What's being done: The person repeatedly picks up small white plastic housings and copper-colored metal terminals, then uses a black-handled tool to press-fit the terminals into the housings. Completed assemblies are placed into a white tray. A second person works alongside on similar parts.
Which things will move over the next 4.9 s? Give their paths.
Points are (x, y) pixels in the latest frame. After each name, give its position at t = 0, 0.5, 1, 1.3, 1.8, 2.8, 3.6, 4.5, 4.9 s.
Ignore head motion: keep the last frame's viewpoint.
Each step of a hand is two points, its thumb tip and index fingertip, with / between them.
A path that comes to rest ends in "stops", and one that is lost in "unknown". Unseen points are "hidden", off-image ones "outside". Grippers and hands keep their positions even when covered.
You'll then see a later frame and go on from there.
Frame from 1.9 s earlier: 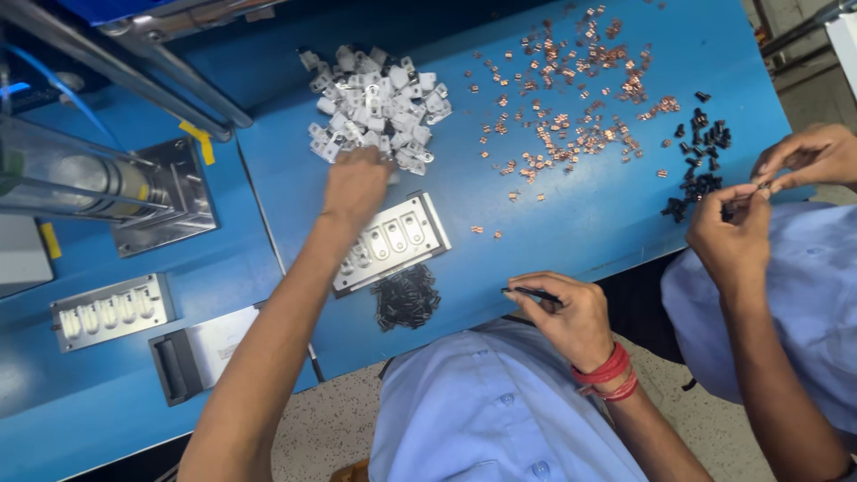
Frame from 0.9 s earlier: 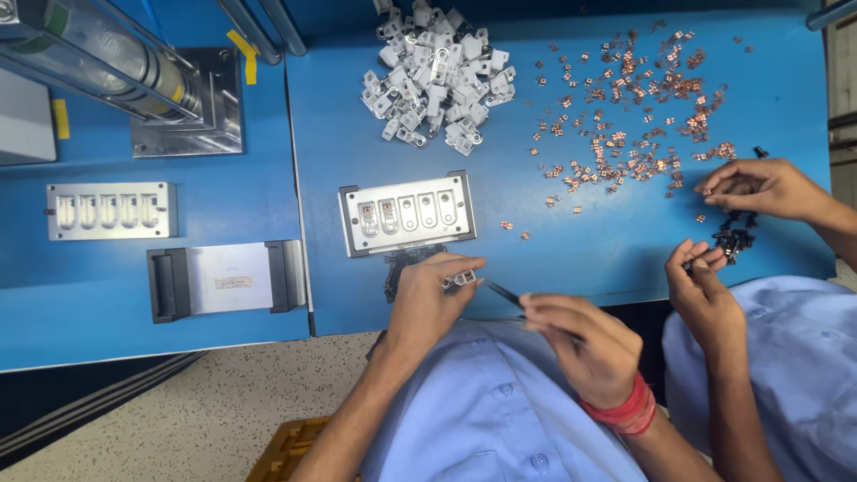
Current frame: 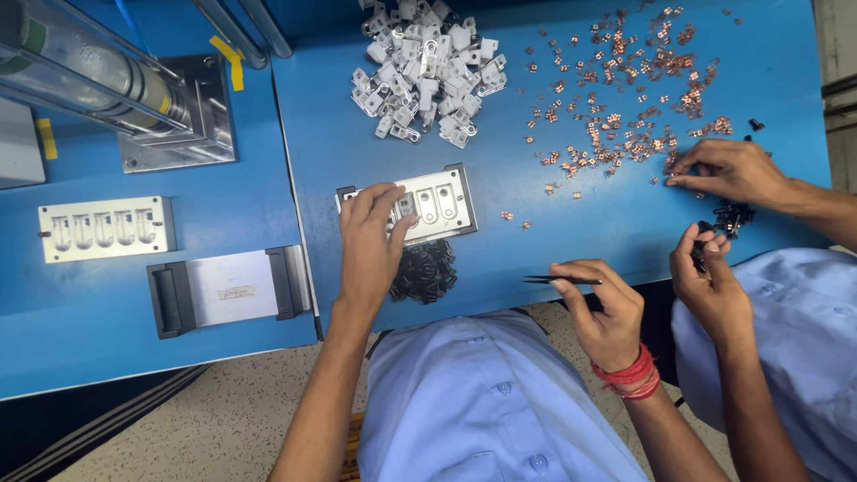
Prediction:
black tweezers: (562, 280) (548, 235) (520, 220) (525, 236) (524, 245) (537, 277) (591, 286) (521, 286) (508, 311)
white plastic housing: hidden hidden hidden hidden hidden hidden (470, 148) (465, 286) (459, 287)
small black plastic insert: hidden hidden hidden hidden (393, 294) (498, 284) (555, 284) hidden hidden
left hand: (413, 219)/(400, 190) (402, 226)/(399, 199) (402, 310)/(383, 287) (403, 300)/(391, 285) (392, 304)/(386, 289) (484, 287)/(481, 268) (471, 164)/(481, 138) (486, 291)/(489, 265) (470, 305)/(476, 272)
right hand: (554, 280)/(557, 266) (527, 234)/(533, 221) (501, 222)/(509, 211) (503, 236)/(502, 221) (504, 249)/(502, 236) (500, 290)/(505, 273) (545, 292)/(561, 286) (505, 296)/(507, 284) (494, 313)/(493, 303)

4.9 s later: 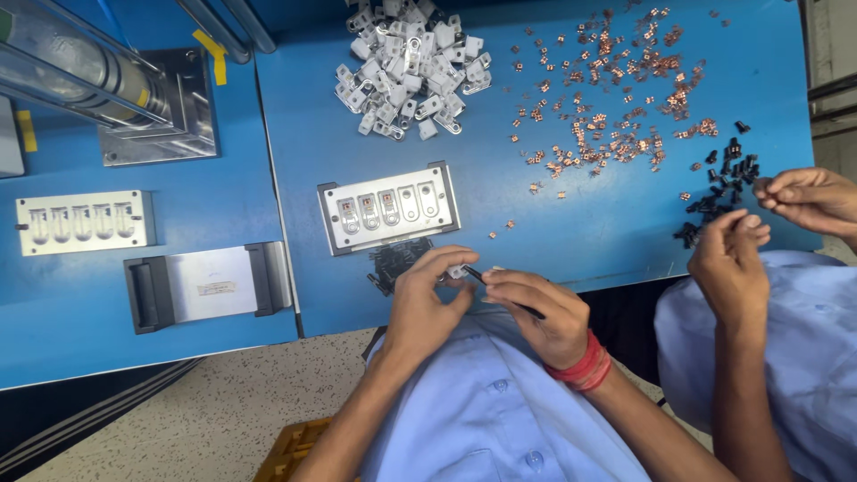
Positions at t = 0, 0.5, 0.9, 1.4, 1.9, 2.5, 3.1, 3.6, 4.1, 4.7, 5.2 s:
black tweezers: (506, 293) (530, 262) (515, 227) (484, 276) (521, 280) (562, 274) (523, 293) (504, 262) (488, 226) (485, 262) (503, 278)
five-slot metal tray: (390, 209) (390, 209) (390, 209) (390, 209) (390, 209) (390, 209) (390, 209) (390, 209) (381, 225) (212, 275) (208, 280)
five-slot metal tray: (82, 222) (82, 222) (82, 222) (82, 222) (82, 222) (82, 222) (82, 222) (82, 222) (82, 222) (82, 222) (222, 194)
white plastic housing: (390, 208) (390, 208) (390, 208) (390, 208) (390, 208) (390, 208) (390, 208) (390, 208) (375, 226) (189, 282) hidden
white plastic housing: (457, 272) (414, 196) (420, 195) (420, 195) (420, 195) (420, 195) (420, 195) (420, 195) (401, 221) (224, 274) hidden
white plastic housing: hidden hidden hidden hidden hidden (471, 209) (451, 258) (471, 260) (423, 217) (251, 270) hidden
small black plastic insert: hidden hidden hidden (383, 282) (483, 273) (515, 263) hidden hidden hidden hidden hidden
left hand: (468, 289)/(474, 257) (415, 208)/(397, 178) (372, 297)/(376, 272) (377, 289)/(375, 278) (466, 270)/(476, 266) (480, 214)/(474, 194) (461, 264)/(468, 238) (470, 305)/(458, 234) (377, 242)/(370, 223) (197, 304)/(190, 301) (250, 204)/(240, 152)
right hand: (492, 295)/(492, 285) (523, 264)/(527, 249) (490, 236)/(504, 219) (458, 291)/(456, 276) (490, 286)/(492, 265) (514, 279)/(526, 265) (517, 298)/(521, 288) (471, 273)/(480, 243) (454, 236)/(462, 200) (456, 265)/(456, 244) (477, 277)/(478, 259)

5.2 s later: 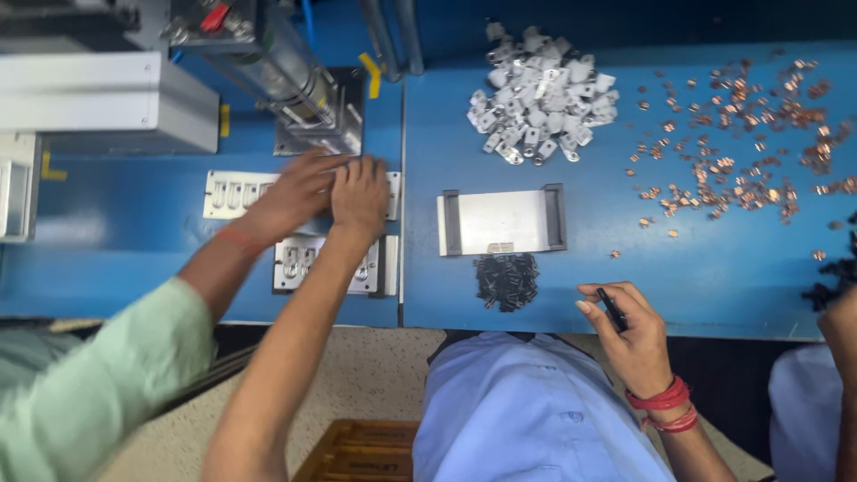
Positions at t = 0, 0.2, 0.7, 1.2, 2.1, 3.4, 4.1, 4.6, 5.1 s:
black tweezers: (611, 309) (650, 327) (712, 348) (651, 263) (661, 268) (652, 308) (726, 308) (645, 296) (612, 324)
five-slot metal tray: (351, 195) (353, 192) (536, 228) (517, 222) (507, 225) stops
white plastic housing: hidden hidden hidden hidden hidden hidden (605, 240) (573, 290) (550, 302)
small black plastic insert: hidden hidden hidden hidden hidden (610, 291) (665, 274) hidden hidden
left hand: (374, 207)/(376, 161) (380, 208)/(387, 163) (557, 265)/(594, 184) (537, 256)/(581, 183) (510, 300)/(512, 274) (600, 300)/(607, 259) (620, 240)/(638, 205) (607, 289)/(611, 264) (564, 307)/(582, 278)
right hand: (583, 303)/(586, 286) (623, 319)/(627, 304) (684, 333)/(688, 323) (624, 265)/(633, 250) (635, 266)/(639, 251) (609, 301)/(615, 280) (669, 291)/(681, 277) (614, 299)/(617, 289) (589, 323)/(595, 308)

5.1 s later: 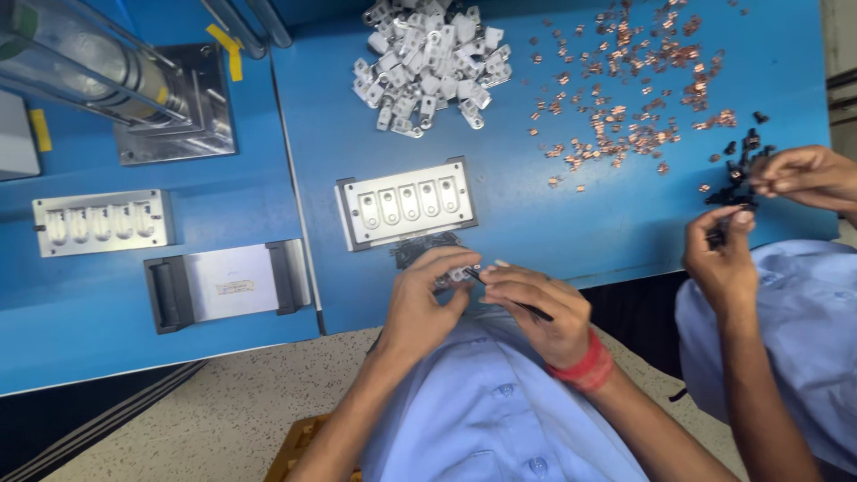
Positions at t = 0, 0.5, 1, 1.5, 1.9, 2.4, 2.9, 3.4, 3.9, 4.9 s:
black tweezers: (510, 296) (603, 372) (552, 291) (484, 262) (506, 274) (503, 270) (596, 286) (589, 235) (543, 270) (549, 253)
white plastic housing: (458, 276) (497, 301) (366, 208) stops
white plastic housing: hidden hidden hidden hidden hidden hidden hidden (542, 233) (472, 256) (386, 206)
small black plastic insert: hidden hidden hidden hidden (398, 256) (470, 264) (570, 279) hidden hidden hidden
left hand: (465, 284)/(478, 251) (480, 312)/(487, 263) (374, 212)/(354, 195) (408, 259)/(390, 241) (392, 259)/(389, 247) (458, 266)/(462, 251) (492, 120)/(480, 100) (552, 242)/(571, 211) (489, 259)/(493, 236) (394, 227)/(377, 212)
right hand: (489, 298)/(491, 283) (574, 370)/(585, 350) (534, 293)/(536, 279) (465, 279)/(471, 256) (485, 280)/(483, 266) (470, 269)/(478, 250) (554, 292)/(579, 287) (542, 244)/(572, 244) (551, 279)/(553, 274) (541, 250)/(531, 242)

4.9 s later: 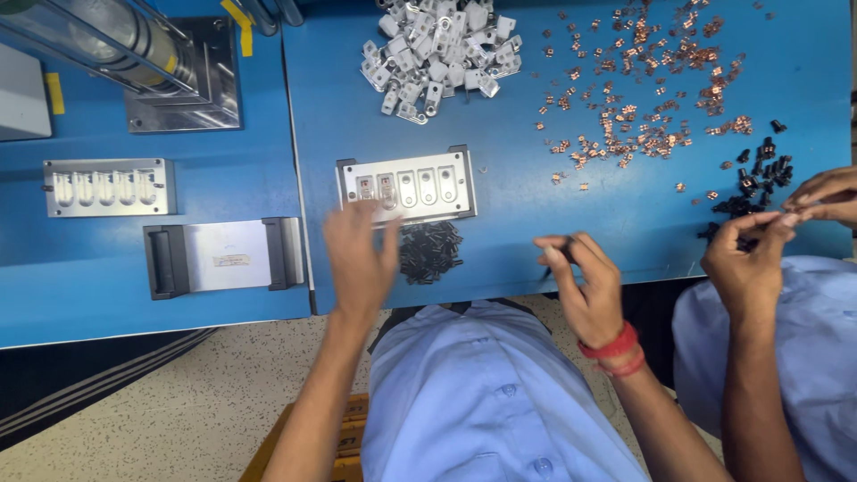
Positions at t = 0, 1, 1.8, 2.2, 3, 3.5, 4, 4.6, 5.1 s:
black tweezers: (558, 256) (546, 292) (625, 305) (642, 300) (563, 266) (547, 305) (555, 283) (598, 230) (593, 189)
white plastic housing: hidden hidden hidden (531, 103) (527, 271) (481, 266) (433, 194) (420, 185) (420, 185)
small black plastic insert: hidden (490, 269) (591, 279) (612, 279) hidden hidden hidden hidden hidden
left hand: (403, 217)/(387, 200) (483, 260)/(493, 259) (575, 274)/(572, 271) (530, 119)/(535, 85) (521, 279)/(537, 248) (494, 272)/(500, 248) (444, 207)/(434, 180) (479, 256)/(486, 242) (509, 260)/(509, 247)
right hand: (550, 252)/(541, 243) (516, 290)/(522, 273) (598, 284)/(613, 268) (612, 290)/(623, 275) (521, 277)/(535, 270) (546, 314)/(553, 304) (554, 288)/(561, 277) (575, 223)/(580, 215) (557, 189)/(581, 191)

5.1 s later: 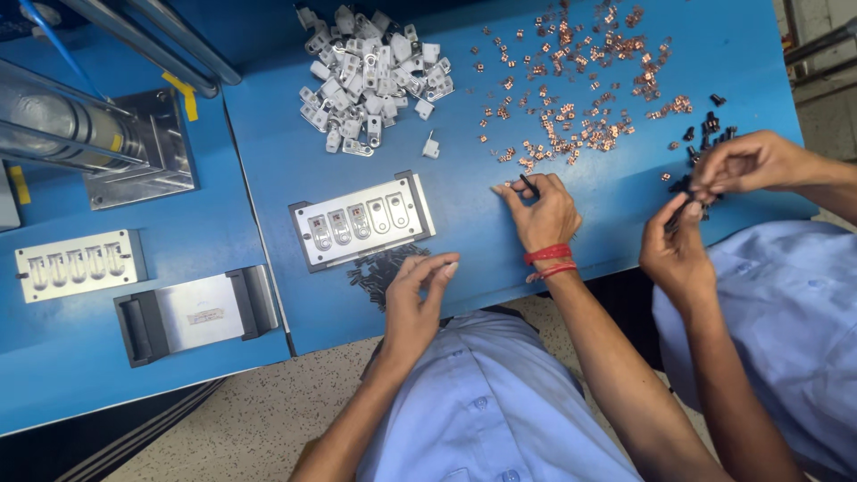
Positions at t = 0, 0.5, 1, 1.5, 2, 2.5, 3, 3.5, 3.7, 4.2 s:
black tweezers: (529, 186) (492, 288) (511, 294) (566, 283) (475, 265) (441, 285) (488, 256) (548, 241) (545, 196) (498, 282)
white plastic housing: (431, 146) (431, 146) (431, 146) (446, 186) (417, 273) (384, 268) (344, 209) (360, 215) stops
small black plastic insert: hidden (448, 270) (474, 274) (519, 264) hidden hidden hidden hidden hidden hidden
left hand: (453, 273)/(452, 260) (438, 265)/(448, 267) (460, 266)/(463, 261) (451, 195)/(436, 180) (437, 274)/(433, 253) (397, 277)/(405, 249) (371, 213)/(352, 193) (424, 258)/(413, 240) (419, 254)/(410, 246) (460, 276)/(473, 270)
right hand: (495, 193)/(519, 191) (465, 283)/(458, 266) (481, 280)/(485, 258) (522, 274)/(532, 263) (460, 274)/(459, 262) (433, 294)/(434, 282) (485, 264)/(489, 251) (529, 236)/(530, 231) (517, 200)/(534, 183) (472, 282)/(474, 265)

